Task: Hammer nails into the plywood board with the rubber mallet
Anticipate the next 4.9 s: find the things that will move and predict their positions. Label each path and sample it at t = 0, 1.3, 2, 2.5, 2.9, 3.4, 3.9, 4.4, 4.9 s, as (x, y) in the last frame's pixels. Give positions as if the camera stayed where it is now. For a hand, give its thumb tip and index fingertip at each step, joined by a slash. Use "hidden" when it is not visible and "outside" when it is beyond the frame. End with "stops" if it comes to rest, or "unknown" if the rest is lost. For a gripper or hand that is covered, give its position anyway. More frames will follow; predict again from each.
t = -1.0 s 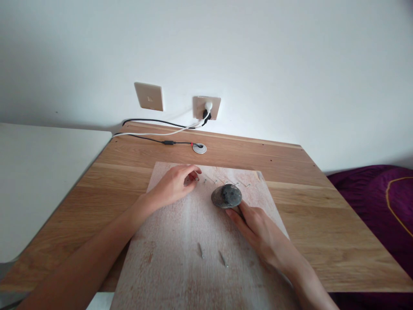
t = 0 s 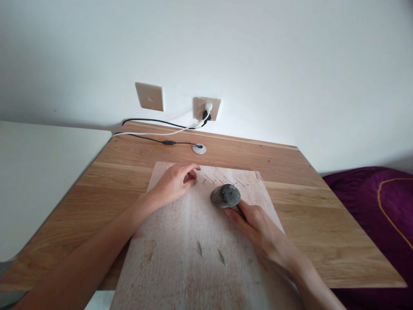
rubber mallet: (226, 197) (204, 176) (205, 175) (207, 174) (211, 189) (217, 197) stops
small steel nail: (200, 249) (200, 249) (200, 249) (200, 249) (200, 249) (200, 249) (201, 239) (202, 229) (187, 178)
left hand: (192, 180)/(200, 172) (192, 181)/(203, 166) (190, 179)/(203, 168) (190, 179)/(202, 168) (193, 181)/(203, 163) (197, 185)/(205, 174) (204, 252)/(215, 252) (197, 224)/(214, 220) (186, 180)/(189, 178)
right hand: (228, 210)/(234, 221) (207, 185)/(213, 194) (208, 185)/(213, 193) (209, 185)/(214, 194) (214, 201)/(220, 210) (220, 211)/(222, 219) stops

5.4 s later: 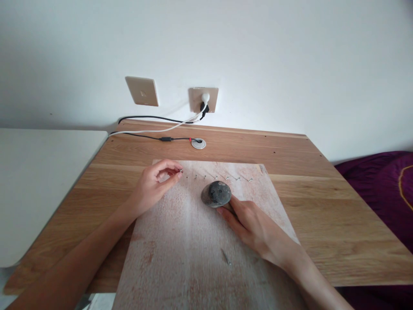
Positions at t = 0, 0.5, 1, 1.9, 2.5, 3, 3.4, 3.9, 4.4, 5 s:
small steel nail: (181, 172) (180, 172) (175, 167) (177, 170) (181, 176) stops
left hand: (181, 175)/(180, 171) (182, 175)/(180, 169) (177, 169)/(173, 162) (180, 172)/(176, 165) (185, 178)/(178, 166) (182, 174)/(178, 167) (183, 175)/(179, 167) (184, 175)/(178, 166) (183, 176)/(177, 166) (183, 176)/(176, 163)

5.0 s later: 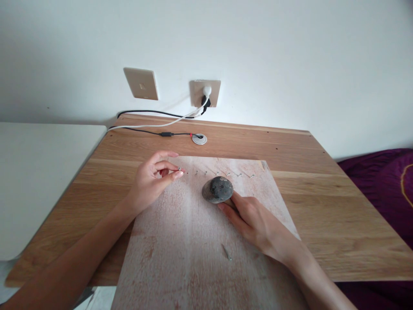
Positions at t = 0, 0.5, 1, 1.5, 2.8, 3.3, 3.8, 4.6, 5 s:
left hand: (184, 172)/(176, 158) (182, 171)/(172, 154) (182, 172)/(174, 158) (180, 171)/(172, 160) (180, 168)/(173, 157) (183, 173)/(175, 159) (181, 167)/(178, 158) (185, 167)/(182, 164) (187, 164)/(186, 164)

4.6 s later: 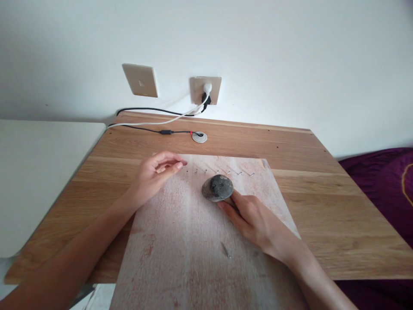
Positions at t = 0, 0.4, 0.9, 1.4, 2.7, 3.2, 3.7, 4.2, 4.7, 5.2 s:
small steel nail: (180, 162) (184, 161) (188, 168) stops
left hand: (185, 165)/(182, 162) (187, 162)/(186, 162) (184, 168)/(188, 170) stops

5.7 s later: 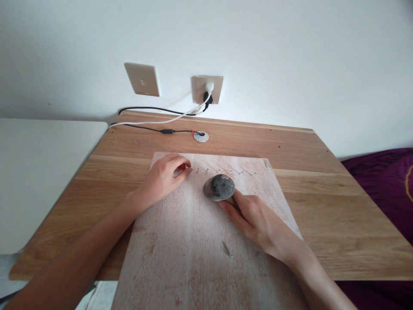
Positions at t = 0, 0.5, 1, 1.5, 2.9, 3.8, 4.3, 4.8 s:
rubber mallet: (219, 189) (220, 188) (220, 188) (220, 189) (220, 188) (220, 189) (220, 189) (210, 164)
right hand: (223, 203)/(227, 213) (223, 202)/(226, 211) (222, 202)/(227, 212) (222, 202)/(227, 211) (223, 202)/(227, 212) (223, 202)/(227, 212) (223, 203)/(228, 213) (212, 177)/(219, 187)

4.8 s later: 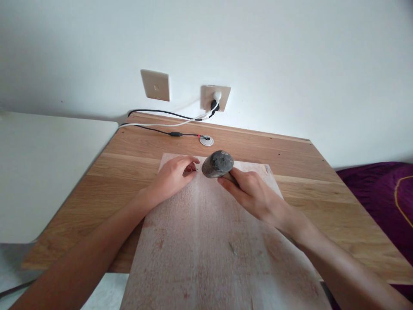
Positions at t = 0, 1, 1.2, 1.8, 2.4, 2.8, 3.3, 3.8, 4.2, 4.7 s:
rubber mallet: (218, 165) (210, 158) (207, 163) stops
right hand: (220, 178)/(226, 187) (212, 170)/(217, 178) (210, 173)/(214, 181) (210, 173)/(214, 180) (211, 173)/(215, 180) (210, 173)/(213, 180) stops

